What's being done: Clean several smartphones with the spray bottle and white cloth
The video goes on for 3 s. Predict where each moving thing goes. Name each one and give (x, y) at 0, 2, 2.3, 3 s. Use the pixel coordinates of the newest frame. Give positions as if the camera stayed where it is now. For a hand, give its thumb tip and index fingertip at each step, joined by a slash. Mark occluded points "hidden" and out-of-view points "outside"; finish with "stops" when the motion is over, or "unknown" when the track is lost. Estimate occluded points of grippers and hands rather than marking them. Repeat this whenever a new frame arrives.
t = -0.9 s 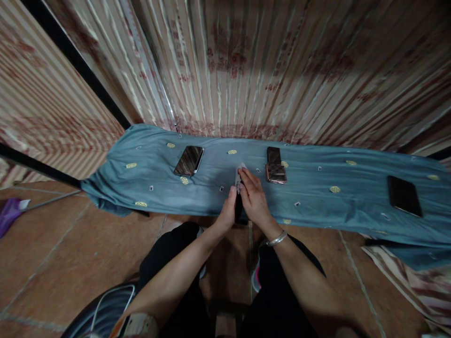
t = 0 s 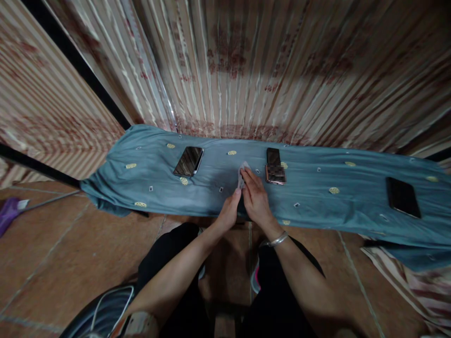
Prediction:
lavender-white smartphone: (242, 198) hidden (223, 180) (212, 179)
small white cloth: (242, 174) (239, 185) (236, 190) (224, 200)
right hand: (244, 186)/(239, 169) (239, 185)/(234, 184) (236, 188)/(231, 185) (228, 202)/(224, 191)

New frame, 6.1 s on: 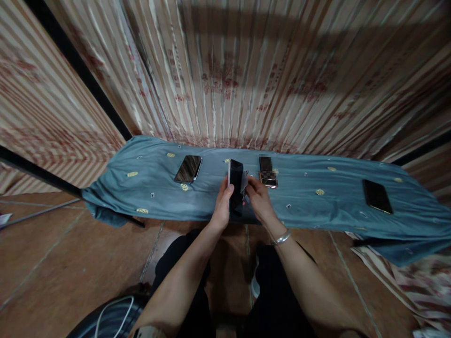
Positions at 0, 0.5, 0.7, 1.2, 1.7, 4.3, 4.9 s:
lavender-white smartphone: hidden hidden (227, 186) (222, 187) (214, 186) (235, 196) (231, 190)
small white cloth: (245, 186) (237, 187) (236, 188) (236, 191) (233, 201) (237, 186) (230, 191)
right hand: (243, 184)/(238, 179) (237, 188)/(231, 181) (236, 190)/(230, 182) (238, 193)/(227, 186) (237, 199)/(226, 195) (241, 189)/(234, 177) (235, 196)/(226, 184)

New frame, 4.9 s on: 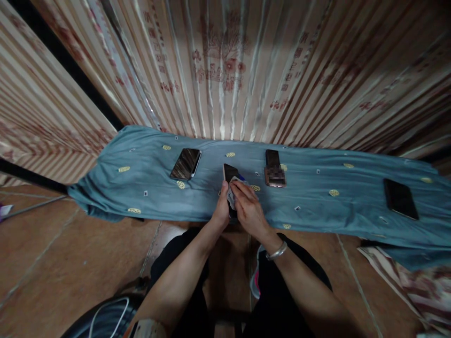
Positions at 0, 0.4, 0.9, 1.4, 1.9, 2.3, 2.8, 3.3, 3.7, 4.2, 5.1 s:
lavender-white smartphone: (233, 190) (245, 199) (232, 189) (227, 186) (226, 185) (222, 184) (228, 186) (237, 191) (247, 188) (246, 187) (248, 199)
small white cloth: (232, 192) (243, 181) (231, 192) (227, 197) (226, 199) (230, 199) (234, 194) (243, 185) (257, 185) (259, 192) (256, 188)
left hand: (225, 181)/(239, 180) (239, 188)/(247, 182) (222, 178)/(238, 180) (219, 174)/(236, 181) (219, 174)/(235, 180) (213, 170)/(230, 180) (221, 175)/(234, 180) (238, 184)/(244, 186) (253, 198)/(249, 181) (252, 206)/(233, 175) (235, 193)/(258, 199)
right hand: (237, 198)/(227, 184) (248, 189)/(240, 173) (236, 200)/(224, 186) (233, 205)/(220, 192) (233, 206)/(220, 196) (237, 202)/(224, 194) (241, 198)/(230, 185) (246, 186)/(241, 176) (257, 175)/(247, 175) (258, 177)/(256, 185) (264, 174)/(262, 180)

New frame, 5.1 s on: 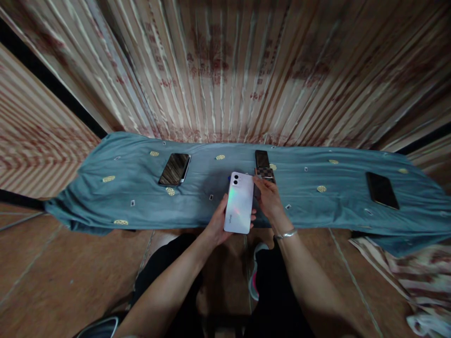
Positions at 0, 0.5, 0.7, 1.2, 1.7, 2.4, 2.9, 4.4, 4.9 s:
lavender-white smartphone: (239, 202) (237, 205) (237, 207) (233, 205) (230, 204) (228, 203) (226, 200) (229, 197) (221, 192)
small white cloth: (245, 190) (243, 189) (236, 182) (229, 178) (226, 179) (224, 177) (230, 174) (238, 183) (231, 189)
left hand: (226, 196)/(249, 201) (228, 199)/(246, 205) (231, 199)/(245, 205) (227, 197)/(241, 196) (224, 197)/(239, 194) (222, 197)/(232, 190) (218, 194)/(231, 190) (219, 192)/(236, 191) (209, 187)/(224, 183)
right hand: (252, 176)/(252, 182) (245, 180)/(236, 177) (241, 183)/(233, 174) (232, 194)/(224, 181) (226, 196)/(220, 180) (221, 199)/(217, 178) (226, 193)/(225, 175) (238, 184)/(237, 171) (230, 193)/(225, 181)

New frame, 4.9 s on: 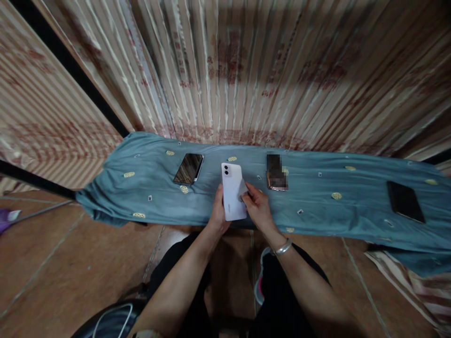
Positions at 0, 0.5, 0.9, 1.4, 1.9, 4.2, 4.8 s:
lavender-white smartphone: (233, 192) (235, 192) (238, 184) (225, 183) (206, 179) (229, 197) (230, 193)
small white cloth: (243, 190) (245, 192) (250, 190) (237, 191) (216, 210) (232, 180) (233, 193)
left hand: (222, 186)/(236, 183) (223, 184)/(233, 183) (227, 172)/(242, 171) (215, 172)/(228, 173) (197, 168)/(204, 165) (223, 182)/(234, 183) (227, 181)/(234, 183)
right hand: (242, 193)/(237, 182) (242, 195)/(238, 184) (247, 193)/(243, 184) (233, 192)/(229, 187) (214, 206)/(212, 202) (234, 199)/(225, 182) (237, 199)/(229, 184)

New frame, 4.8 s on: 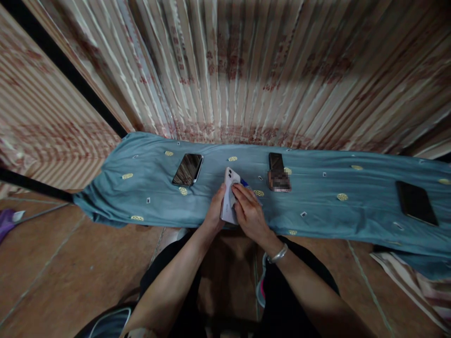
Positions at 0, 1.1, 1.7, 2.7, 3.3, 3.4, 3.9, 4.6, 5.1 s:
lavender-white smartphone: (230, 195) (242, 207) (239, 205) (235, 198) (225, 190) (225, 191) (237, 201) (242, 205) (236, 200)
small white cloth: (233, 195) (249, 188) (243, 185) (234, 189) (227, 201) (230, 197) (246, 178) (252, 184) (247, 179)
left hand: (227, 183)/(234, 185) (245, 195)/(249, 192) (240, 191)/(245, 191) (227, 184)/(239, 187) (214, 177)/(235, 186) (219, 177)/(233, 184) (235, 187)/(242, 189) (237, 191)/(248, 195) (232, 186)/(243, 188)
right hand: (237, 202)/(229, 186) (255, 188)/(246, 178) (247, 194)/(238, 180) (236, 208)/(230, 189) (230, 218)/(221, 200) (232, 214)/(225, 196) (247, 195)/(242, 179) (254, 190)/(247, 174) (251, 192)/(243, 178)

